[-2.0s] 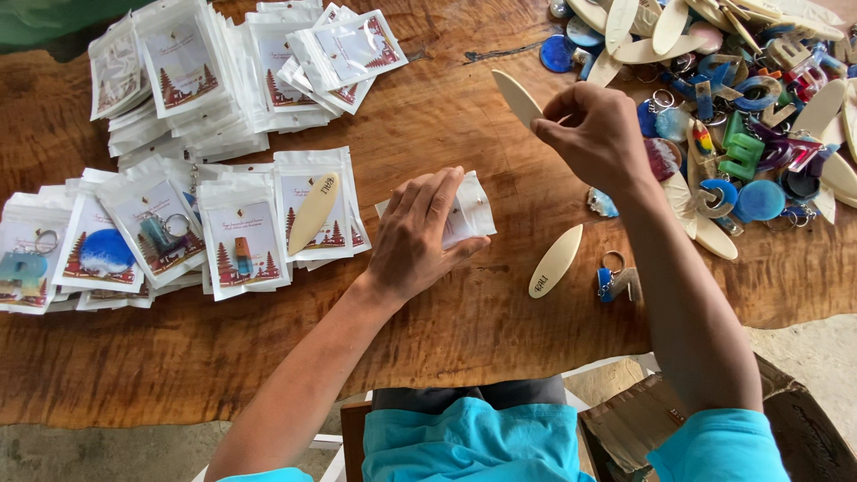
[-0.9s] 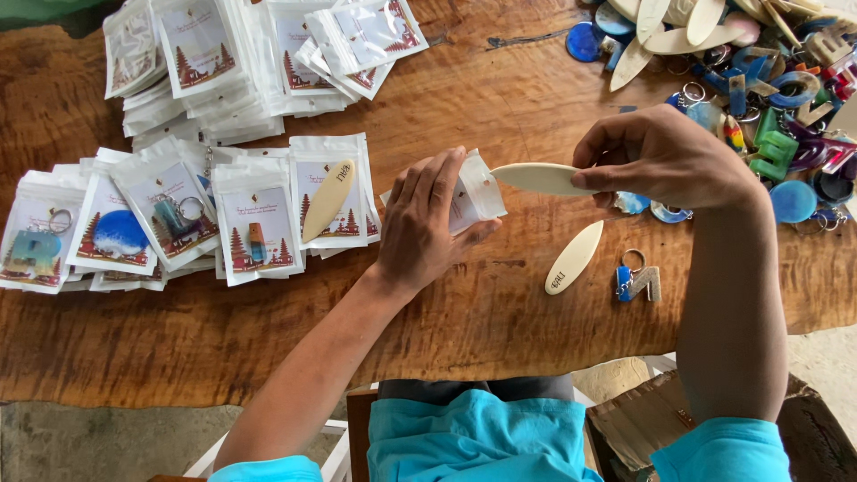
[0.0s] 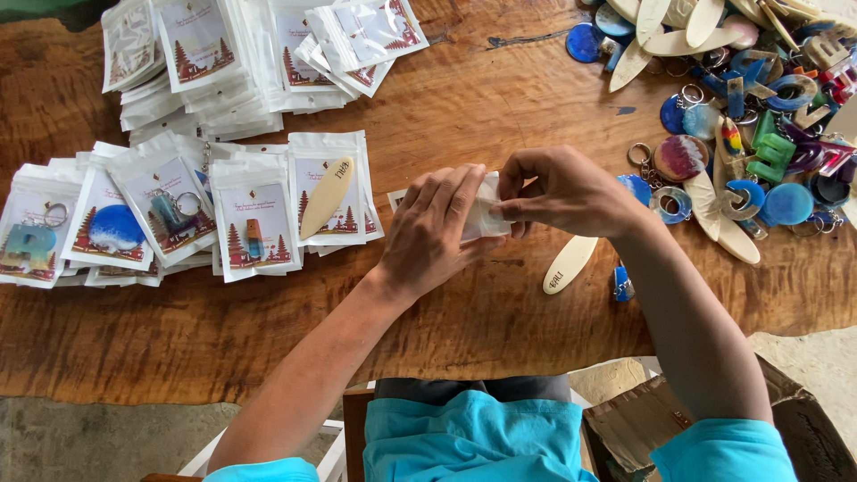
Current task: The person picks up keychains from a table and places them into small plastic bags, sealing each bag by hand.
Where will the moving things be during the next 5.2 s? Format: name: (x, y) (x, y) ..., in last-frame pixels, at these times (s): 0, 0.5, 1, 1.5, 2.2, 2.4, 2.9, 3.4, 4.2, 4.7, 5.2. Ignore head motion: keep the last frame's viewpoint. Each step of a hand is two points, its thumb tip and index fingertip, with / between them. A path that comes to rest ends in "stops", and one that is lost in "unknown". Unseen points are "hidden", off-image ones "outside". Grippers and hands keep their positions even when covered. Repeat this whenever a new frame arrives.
wooden surfboard keychain: (485, 210) (464, 207) (467, 205) (469, 201) (470, 200) (468, 202) (464, 205) (459, 201) (451, 180) (456, 190) (455, 195)
small printed plastic bag: (455, 208) (458, 201) (458, 203) (466, 201) (466, 197) (468, 201) (472, 205) (469, 203) (459, 183) (464, 194) (465, 198)
left hand: (510, 240)/(484, 167) (500, 236)/(460, 149) (432, 185)/(435, 155) (440, 200)/(441, 163) (443, 192)/(431, 161) (448, 194)/(436, 164) (452, 198)/(442, 170) (447, 194)/(438, 168) (433, 181)/(418, 162) (443, 189)/(430, 167) (446, 189)/(434, 166)
right hand: (500, 219)/(506, 208) (498, 219)/(494, 217) (496, 215)/(500, 206) (502, 213)/(512, 222) (528, 222)/(511, 213) (529, 224)/(513, 214) (520, 230)/(506, 213) (503, 232)/(496, 220) (519, 168)/(514, 197) (505, 197)/(511, 210) (495, 218)/(492, 215)

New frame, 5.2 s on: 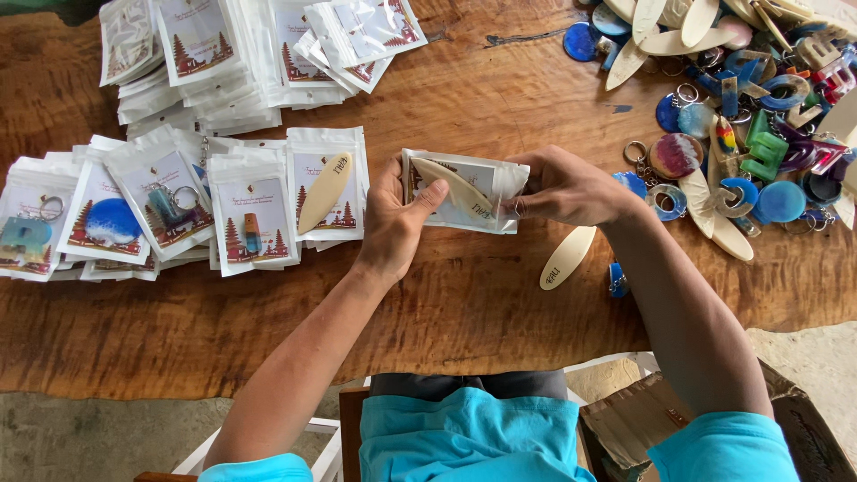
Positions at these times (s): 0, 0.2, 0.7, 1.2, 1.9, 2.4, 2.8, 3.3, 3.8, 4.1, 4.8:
wooden surfboard keychain: (454, 189) (452, 191) (433, 168) (456, 197) (480, 194) (477, 242) (463, 236) (451, 189) (424, 187) (405, 184) (405, 183)
small printed plastic bag: (463, 191) (464, 194) (443, 166) (459, 190) (481, 186) (482, 232) (467, 225) (449, 189) (425, 181) (405, 179) (405, 176)
left hand: (444, 182)/(433, 160) (446, 183)/(435, 159) (421, 163)/(410, 152) (415, 158)/(417, 154) (462, 190)/(469, 197) (476, 199)/(464, 216) (456, 184)/(451, 203) (452, 186)/(432, 140) (541, 286)/(560, 269) (542, 293)/(553, 277) (541, 300)/(522, 296)
right hand: (494, 211)/(490, 208) (491, 215)/(486, 211) (500, 167)/(487, 185) (502, 178)/(502, 182) (503, 174)/(512, 183) (484, 210)/(513, 224) (486, 207)/(516, 223) (476, 180)/(472, 177) (447, 165)/(452, 162) (428, 155)/(435, 153) (406, 53)/outside

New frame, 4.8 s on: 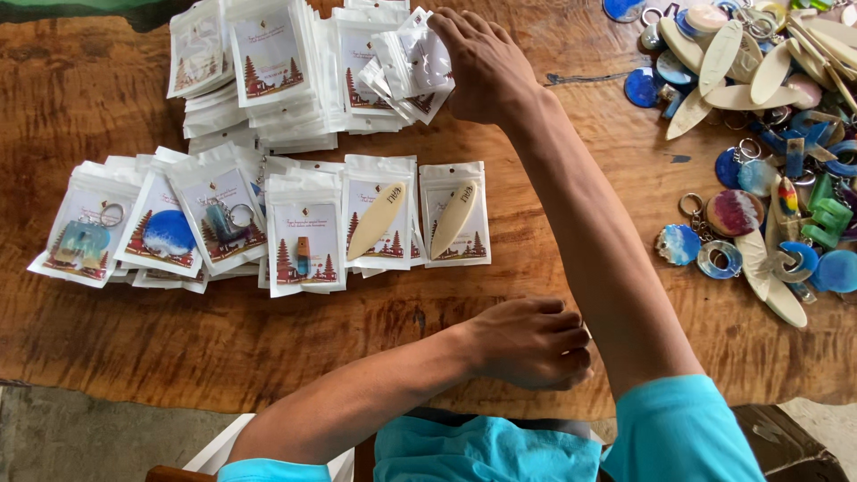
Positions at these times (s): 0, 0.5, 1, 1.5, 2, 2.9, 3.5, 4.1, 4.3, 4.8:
wooden surfboard keychain: (617, 314) (617, 314) (617, 314) (617, 314) (617, 314) (617, 314) (617, 314) (611, 306) (608, 268) (608, 220)
small printed plastic bag: (419, 59) (465, 80) (565, 262) (588, 263) (567, 242) (557, 252) (548, 281) (533, 258) stops
left hand: (593, 362)/(571, 353) (591, 358)/(563, 350) (550, 305)/(569, 284) (550, 288)/(563, 280) (559, 285)/(542, 289) (582, 326)/(563, 295) (577, 313)/(576, 246) (558, 286)/(549, 219) (560, 291)/(550, 223) (564, 294)/(550, 224)
right hand: (466, 92)/(429, 20) (490, 122)/(480, 41) (586, 272)/(556, 209) (592, 282)/(572, 226) (535, 308)/(553, 276) (574, 289)/(583, 295) (594, 304)/(596, 299) (611, 322)/(583, 302) (607, 288)/(608, 273) (645, 210)/(654, 192)

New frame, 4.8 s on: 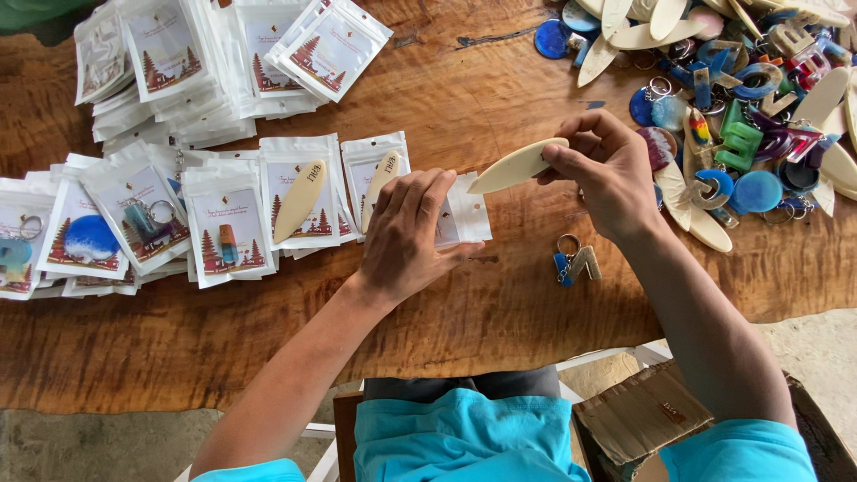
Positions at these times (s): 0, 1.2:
wooden surfboard keychain: (518, 165) (461, 231)
right hand: (548, 148)/(557, 131) (496, 235)/(500, 233)

